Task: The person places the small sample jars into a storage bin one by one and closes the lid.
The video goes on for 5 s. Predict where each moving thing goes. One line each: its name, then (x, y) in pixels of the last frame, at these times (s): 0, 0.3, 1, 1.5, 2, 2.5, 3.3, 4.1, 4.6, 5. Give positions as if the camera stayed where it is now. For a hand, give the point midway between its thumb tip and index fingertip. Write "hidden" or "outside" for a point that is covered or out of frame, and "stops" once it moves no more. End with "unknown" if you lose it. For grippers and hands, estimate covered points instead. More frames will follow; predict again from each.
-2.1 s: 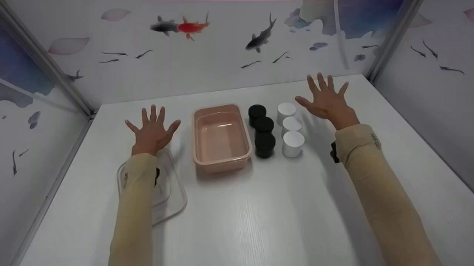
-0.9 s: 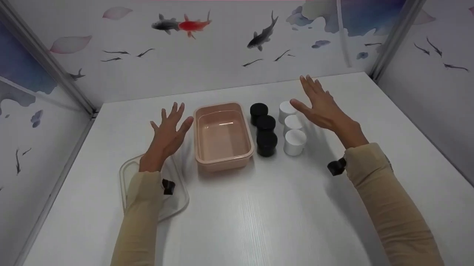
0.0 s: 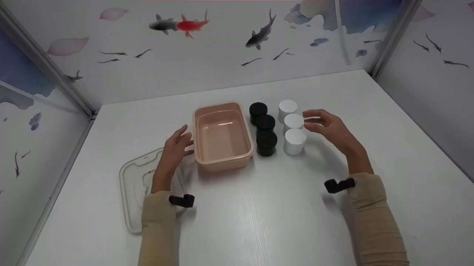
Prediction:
white sample jar: (295, 141) (295, 141) (294, 142) (294, 137) (284, 132) (265, 123) (229, 108) (211, 116) (209, 121) (209, 125)
right hand: (307, 120) (305, 130) (299, 139) (298, 133) (287, 130) (268, 121) (229, 107) (213, 113) (213, 118) (211, 122)

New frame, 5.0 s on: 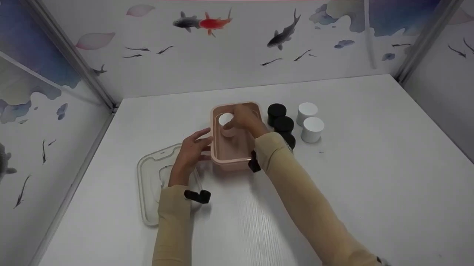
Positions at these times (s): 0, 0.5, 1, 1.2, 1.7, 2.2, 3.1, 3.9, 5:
white sample jar: (313, 129) (313, 129) (313, 129) (313, 129) (313, 129) (313, 129) (313, 129) (316, 129) (307, 115)
right hand: (228, 121) (230, 121) (241, 109) (247, 106) (271, 105) (294, 113) (316, 118) (316, 128) (304, 114)

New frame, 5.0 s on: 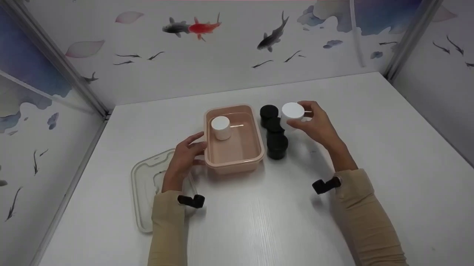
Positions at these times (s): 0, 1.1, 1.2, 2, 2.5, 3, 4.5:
white sample jar: (292, 116) (254, 124) (249, 125) (230, 132) (224, 131) (222, 142) (222, 143)
right hand: (295, 115) (258, 122) (253, 122) (226, 132) (225, 132) (223, 140) (245, 110)

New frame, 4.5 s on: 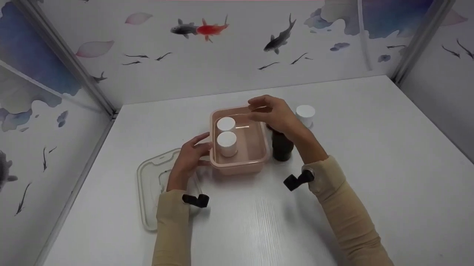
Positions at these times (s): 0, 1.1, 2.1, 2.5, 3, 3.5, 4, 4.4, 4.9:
white sample jar: (305, 115) (305, 115) (304, 116) (304, 116) (298, 105) (289, 101) (274, 107) (257, 117) (244, 132)
right hand: (251, 111) (304, 102) (310, 113) (308, 112) (302, 103) (292, 98) (275, 105) (259, 114) (245, 129)

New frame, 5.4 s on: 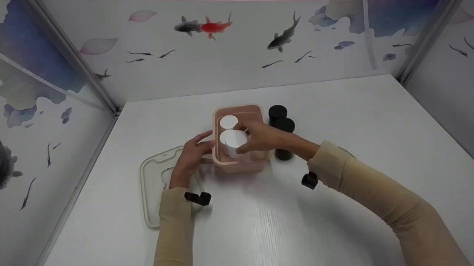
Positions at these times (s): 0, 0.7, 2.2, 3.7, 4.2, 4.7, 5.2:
white sample jar: (236, 143) (227, 150) (230, 154) stops
black sample jar: (284, 154) (284, 154) (284, 154) (284, 154) (284, 147) (283, 148) (284, 140)
right hand: (238, 142) (229, 151) (249, 136) (288, 138) (288, 143) (287, 145) (288, 135)

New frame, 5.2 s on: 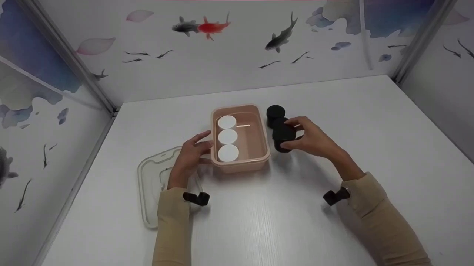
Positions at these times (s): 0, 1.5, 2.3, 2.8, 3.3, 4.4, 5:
black sample jar: (284, 138) (249, 113) (244, 120) (244, 125) stops
right hand: (286, 135) (251, 110) (247, 119) (248, 124) (245, 119) (273, 116) (284, 118)

